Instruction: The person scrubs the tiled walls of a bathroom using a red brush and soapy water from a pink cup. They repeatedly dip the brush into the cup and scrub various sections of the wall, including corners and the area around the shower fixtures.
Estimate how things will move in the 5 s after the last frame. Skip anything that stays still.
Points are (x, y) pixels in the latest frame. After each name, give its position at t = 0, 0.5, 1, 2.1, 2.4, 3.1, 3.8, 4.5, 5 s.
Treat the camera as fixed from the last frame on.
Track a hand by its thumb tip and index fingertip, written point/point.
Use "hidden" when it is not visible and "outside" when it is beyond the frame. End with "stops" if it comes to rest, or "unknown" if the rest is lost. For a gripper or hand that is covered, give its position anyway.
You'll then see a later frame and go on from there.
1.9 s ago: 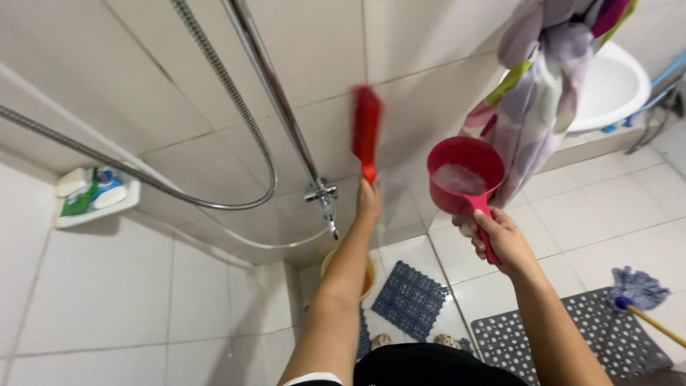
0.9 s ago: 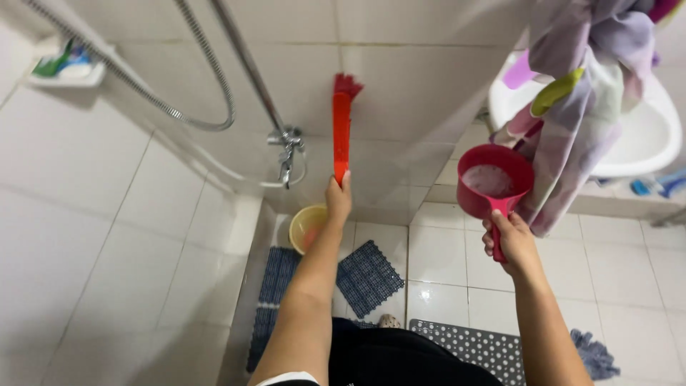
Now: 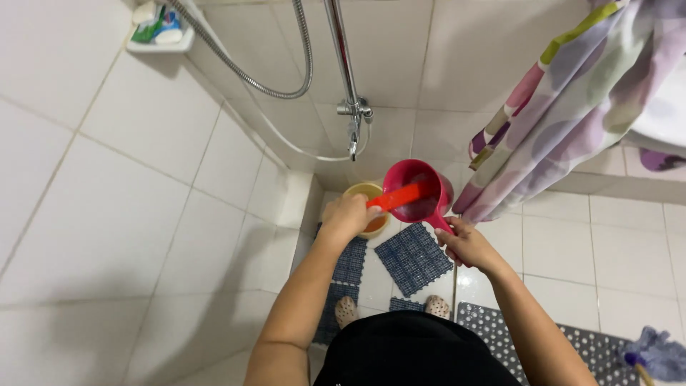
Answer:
red scrub brush: (394, 199) (466, 40) (470, 115) (451, 94) (476, 52) (404, 109) (294, 212) outside outside
pink cup with handle: (419, 194) (481, 181) (601, 138) (574, 140) (547, 149) (482, 151) (317, 197) (313, 158) (310, 153)
left hand: (383, 211)/(367, 213) (434, 88)/(420, 80) (439, 132)/(433, 128) (441, 129)/(440, 134) (468, 98)/(466, 100) (406, 146)/(402, 149) (266, 217)/(267, 216) (224, 33)/(229, 39) outside
right hand: (438, 231)/(436, 226) (495, 205)/(488, 210) (612, 176)/(597, 183) (599, 174)/(577, 182) (567, 178)/(548, 189) (495, 179)/(489, 184) (343, 239)/(346, 236) (338, 189)/(340, 188) (334, 182)/(336, 183)

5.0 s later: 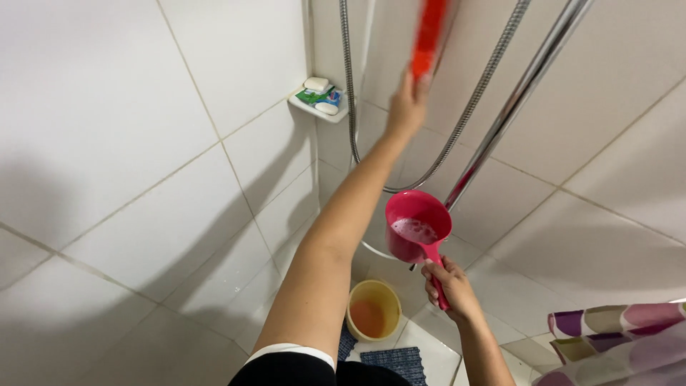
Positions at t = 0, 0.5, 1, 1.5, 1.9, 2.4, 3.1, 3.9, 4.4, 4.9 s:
red scrub brush: (428, 41) (397, 127) (412, 93) (354, 191) (328, 249) (345, 249) (413, 155) (395, 180) (316, 227) (360, 184)
pink cup with handle: (418, 228) (410, 235) (409, 242) (397, 245) (369, 250) (372, 252) (428, 257) (405, 271) (390, 255) (418, 247)
left hand: (426, 79)/(415, 64) (391, 170)/(386, 157) (394, 120)/(390, 102) (326, 223)/(329, 222) (296, 273)/(297, 255) (322, 252)/(318, 259) (432, 190)/(429, 193) (417, 213)/(415, 218) (323, 244)/(324, 249) (378, 202)/(382, 207)
right hand: (430, 261)/(429, 262) (415, 268)/(416, 269) (415, 276)/(416, 276) (398, 280)/(402, 279) (376, 290)/(382, 281) (376, 297)/(384, 279) (441, 296)/(440, 296) (414, 300)/(416, 303) (398, 285)/(398, 287) (428, 277)/(424, 280)

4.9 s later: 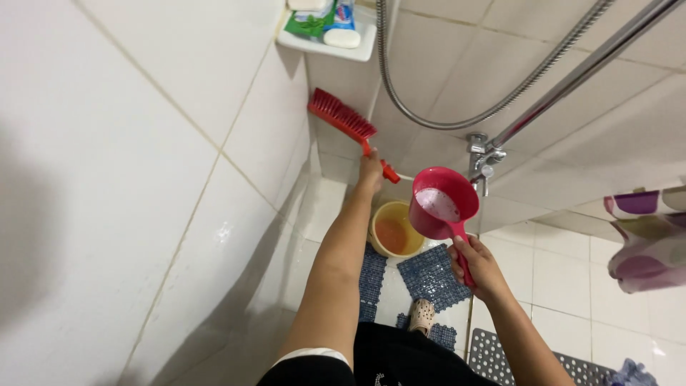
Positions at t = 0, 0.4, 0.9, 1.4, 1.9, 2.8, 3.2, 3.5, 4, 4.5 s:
red scrub brush: (349, 129) (351, 129) (376, 221) (381, 231) (388, 160) (442, 123) (418, 158) (422, 191) (525, 270) (561, 255)
pink cup with handle: (444, 205) (447, 209) (420, 228) (409, 234) (431, 232) (443, 220) (449, 232) (477, 241) (549, 271) (567, 259)
left hand: (374, 147)/(379, 153) (367, 142)/(373, 150) (352, 251)/(344, 261) (363, 243)/(352, 242) (403, 186)/(403, 189) (425, 156)/(420, 150) (402, 188)/(394, 182) (414, 220)/(404, 214) (497, 284)/(489, 276) (543, 265)/(527, 272)
right hand: (461, 238)/(455, 240) (466, 245)/(464, 251) (434, 265)/(435, 254) (417, 265)/(414, 263) (446, 261)/(439, 266) (460, 249)/(453, 255) (459, 260)/(451, 265) (483, 270)/(475, 276) (552, 311)/(547, 301) (577, 292)/(566, 293)

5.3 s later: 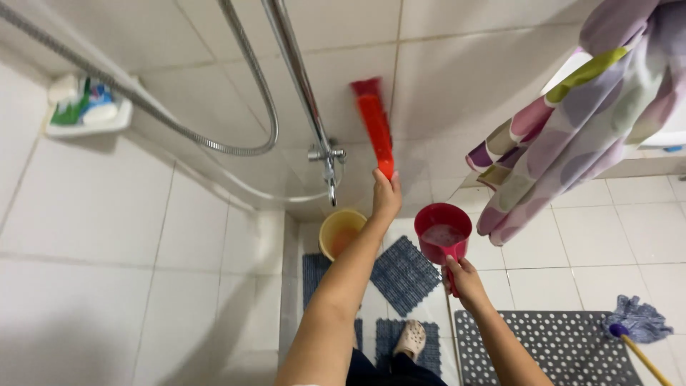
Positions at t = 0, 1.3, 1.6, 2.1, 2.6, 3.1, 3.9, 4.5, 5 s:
red scrub brush: (377, 134) (433, 159) (448, 104) (378, 127) (396, 121) (419, 166) (378, 195) (335, 219) (313, 182)
pink cup with handle: (443, 235) (456, 206) (446, 201) (439, 211) (428, 204) (442, 214) (430, 225) (365, 224) (328, 234)
left hand: (396, 173)/(387, 175) (411, 170)/(411, 162) (428, 121)/(432, 103) (373, 154)/(364, 142) (394, 145)/(386, 135) (400, 178)/(401, 175) (367, 211)/(363, 204) (335, 230)/(322, 233) (306, 205)/(299, 202)
right hand: (449, 256)/(446, 262) (453, 222)/(451, 223) (445, 218)/(443, 220) (439, 227)/(437, 231) (431, 224)/(428, 225) (444, 230)/(442, 235) (433, 243)/(432, 246) (379, 235)/(377, 239) (342, 247)/(340, 253)

